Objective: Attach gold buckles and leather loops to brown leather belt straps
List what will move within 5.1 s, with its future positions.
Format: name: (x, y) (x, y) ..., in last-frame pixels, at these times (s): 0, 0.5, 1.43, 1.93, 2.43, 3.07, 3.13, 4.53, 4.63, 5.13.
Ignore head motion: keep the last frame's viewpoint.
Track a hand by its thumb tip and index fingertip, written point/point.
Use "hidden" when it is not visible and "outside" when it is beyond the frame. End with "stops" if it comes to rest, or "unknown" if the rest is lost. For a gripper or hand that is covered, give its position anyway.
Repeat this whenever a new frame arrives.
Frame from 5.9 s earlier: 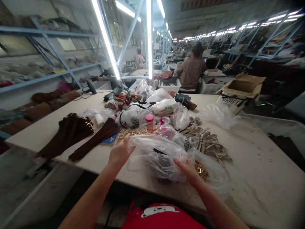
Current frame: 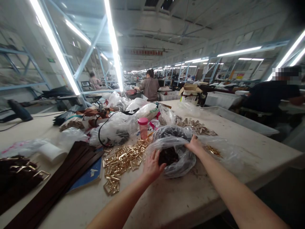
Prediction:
clear plastic bag of dark leather loops: (172, 156) (168, 163) (159, 179) (177, 159) (172, 167) stops
left hand: (164, 165)/(158, 151) (164, 169)/(157, 151) (58, 190)/(58, 184) (59, 190)/(62, 180) (64, 186)/(61, 179) outside outside (127, 223)/(131, 214) (125, 223)/(131, 214) (124, 222)/(129, 222)
right hand: (184, 142)/(191, 135) (182, 145)/(188, 135) (150, 171)/(150, 157) (156, 171)/(155, 159) (150, 193)/(147, 178) (136, 205)/(138, 208) (136, 205)/(139, 210) (165, 175)/(164, 170) (164, 169)/(164, 167) (152, 179)/(156, 171)

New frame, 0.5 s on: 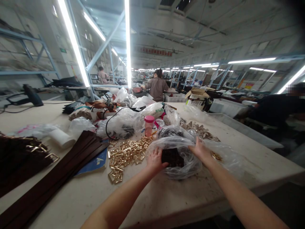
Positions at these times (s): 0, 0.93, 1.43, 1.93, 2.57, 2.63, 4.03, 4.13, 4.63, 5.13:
clear plastic bag of dark leather loops: (175, 158) (167, 170) (182, 157) (176, 162) stops
brown leather belt strap: hidden hidden hidden hidden (110, 224) outside (120, 221) (120, 221) (120, 223) (115, 228)
small dark leather loop: hidden hidden hidden hidden hidden hidden hidden hidden (159, 171) (137, 188)
left hand: (167, 164)/(162, 147) (71, 170)/(70, 166) (71, 171)/(74, 162) (75, 168)/(72, 161) (113, 223)/(119, 215) (115, 228)/(124, 218) (133, 205)/(136, 200) (132, 205)/(136, 199) (131, 204)/(134, 205) (125, 206)/(130, 207)
right hand: (188, 144)/(194, 135) (159, 162)/(159, 150) (159, 166)/(160, 154) (154, 183)/(152, 170) (142, 191)/(143, 195) (142, 192)/(143, 196) (170, 169)/(169, 165) (168, 164)/(168, 162) (158, 170)/(161, 165) (140, 189)/(142, 188)

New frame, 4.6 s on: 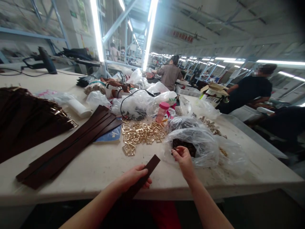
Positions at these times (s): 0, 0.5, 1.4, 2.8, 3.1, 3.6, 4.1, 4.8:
brown leather belt strap: (140, 183) (136, 185) (139, 186) (126, 174) (126, 184) (129, 188) (136, 184) (138, 188)
small dark leather loop: (174, 151) (156, 160) (153, 165) hidden hidden hidden hidden hidden
gold belt buckle: hidden hidden hidden (148, 152) (146, 167) (148, 176) (154, 164) (153, 174)
left hand: (151, 170)/(151, 173) (146, 171)/(148, 173) (150, 173)/(150, 182) (135, 156)/(136, 159) (139, 167)/(139, 170) (146, 176)/(146, 177) (146, 179)/(146, 183) (150, 186)/(150, 189)
right hand: (174, 150)/(176, 146) (159, 161)/(160, 161) (156, 161)/(153, 158) (149, 152)/(149, 153) (146, 168)/(146, 167) (146, 176)/(146, 165) (156, 165)/(155, 160) (155, 169)/(154, 169)

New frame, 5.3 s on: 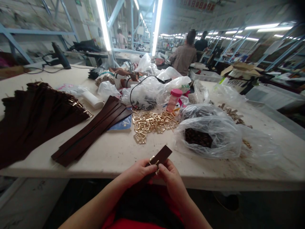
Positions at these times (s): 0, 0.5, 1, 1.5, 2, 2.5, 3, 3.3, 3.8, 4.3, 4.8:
brown leather belt strap: (145, 176) (145, 177) (147, 177) (150, 181) (154, 173) (155, 166) (155, 164) (154, 164) (156, 160) (149, 169) (151, 173)
gold belt buckle: (154, 165) (154, 164) (155, 168) (157, 172) (159, 170) (159, 161) (160, 160) (162, 159) (163, 154) (157, 160) (159, 162)
small dark leather loop: hidden hidden hidden hidden hidden hidden hidden hidden (180, 139) (164, 154) (163, 159)
left hand: (160, 166)/(159, 171) (159, 166)/(158, 171) (159, 167)/(158, 175) (159, 171)/(158, 180) (164, 172)/(161, 177) (165, 164)/(161, 169) (164, 158)/(159, 157) (165, 157)/(163, 156) (165, 153)/(164, 153) (159, 161)/(158, 158) (161, 164)/(161, 164)
right hand: (160, 164)/(158, 159) (159, 165)/(158, 159) (160, 163)/(159, 158) (161, 170)/(161, 164) (163, 162)/(161, 155) (164, 159)/(163, 155) (166, 163)/(160, 158) (188, 135)/(185, 135) (182, 139)/(181, 135) (166, 155)/(165, 152) (165, 156)/(161, 153)

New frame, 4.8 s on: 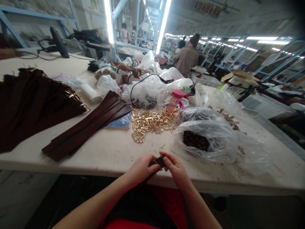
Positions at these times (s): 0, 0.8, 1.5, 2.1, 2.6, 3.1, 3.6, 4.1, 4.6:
brown leather belt strap: (148, 174) (152, 173) (150, 182) (148, 186) (142, 189) (141, 191) (142, 192) (141, 197) (133, 201)
gold belt buckle: (157, 163) (158, 170) (165, 166) (171, 168) (169, 169) (168, 174) (169, 178) (174, 173) (172, 177)
small dark leather loop: (161, 161) (164, 171) hidden hidden hidden hidden hidden (166, 178) (161, 181)
left hand: (160, 166)/(159, 165) (159, 171)/(163, 155) (160, 176)/(160, 180) (161, 183)/(165, 174) (159, 180)/(163, 171) (156, 184)/(162, 173) (154, 182)/(152, 193) (156, 179)/(161, 194) (160, 185)/(158, 190)
right hand: (164, 158)/(160, 154) (163, 167)/(161, 160) (161, 168)/(168, 172) (163, 169)/(161, 166) (161, 170)/(160, 167) (158, 178)/(157, 174) (161, 175)/(158, 174) (167, 170)/(162, 172) (164, 173)/(160, 174)

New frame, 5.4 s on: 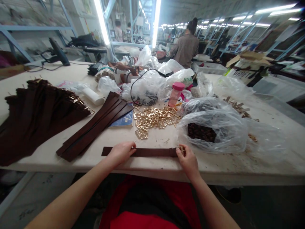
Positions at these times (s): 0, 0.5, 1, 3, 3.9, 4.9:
brown leather belt strap: hidden hidden hidden (168, 156) (163, 164) (156, 168)
small dark leather loop: hidden hidden hidden (194, 140) (179, 148) (175, 151)
left hand: (135, 150)/(134, 150) (109, 126)/(105, 122) (107, 124)/(103, 121) (171, 163)/(168, 164) (167, 165)/(167, 168) (163, 168)/(165, 172)
right hand: (179, 149)/(180, 147) (185, 153)/(187, 148) (185, 151)/(188, 146) (193, 139)/(184, 135) (185, 146)/(179, 144) (176, 148)/(172, 148)

